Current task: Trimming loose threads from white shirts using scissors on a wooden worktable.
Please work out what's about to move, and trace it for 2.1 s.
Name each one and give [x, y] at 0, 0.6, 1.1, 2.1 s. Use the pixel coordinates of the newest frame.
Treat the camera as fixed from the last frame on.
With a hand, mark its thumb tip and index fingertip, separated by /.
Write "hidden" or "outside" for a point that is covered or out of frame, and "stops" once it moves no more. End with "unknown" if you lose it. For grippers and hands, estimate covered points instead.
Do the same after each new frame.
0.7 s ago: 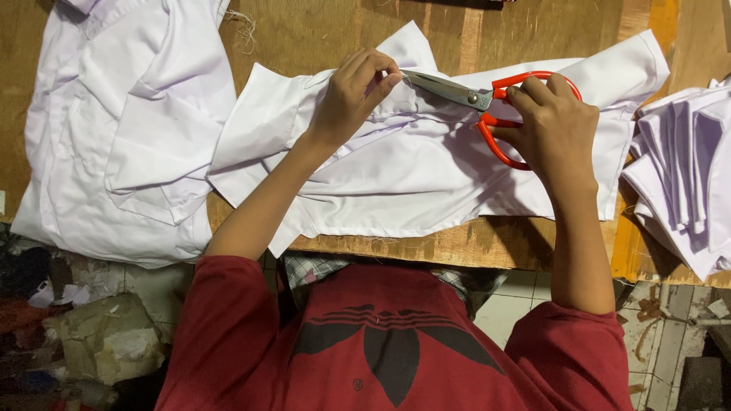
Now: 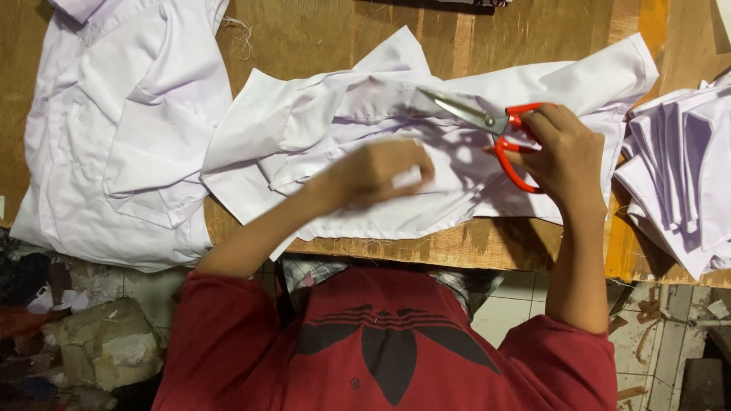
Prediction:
red-handled scissors: [497, 123] [463, 186] [460, 182] [457, 179]
white shirt: [425, 143] [425, 143] [421, 146] [419, 128]
left hand: [426, 178]/[427, 180] [421, 279]/[409, 270] [399, 131]/[399, 112] [384, 33]/[370, 33]
right hand: [490, 147]/[524, 126] [478, 208]/[481, 174] [487, 196]/[481, 168] [463, 40]/[468, 54]

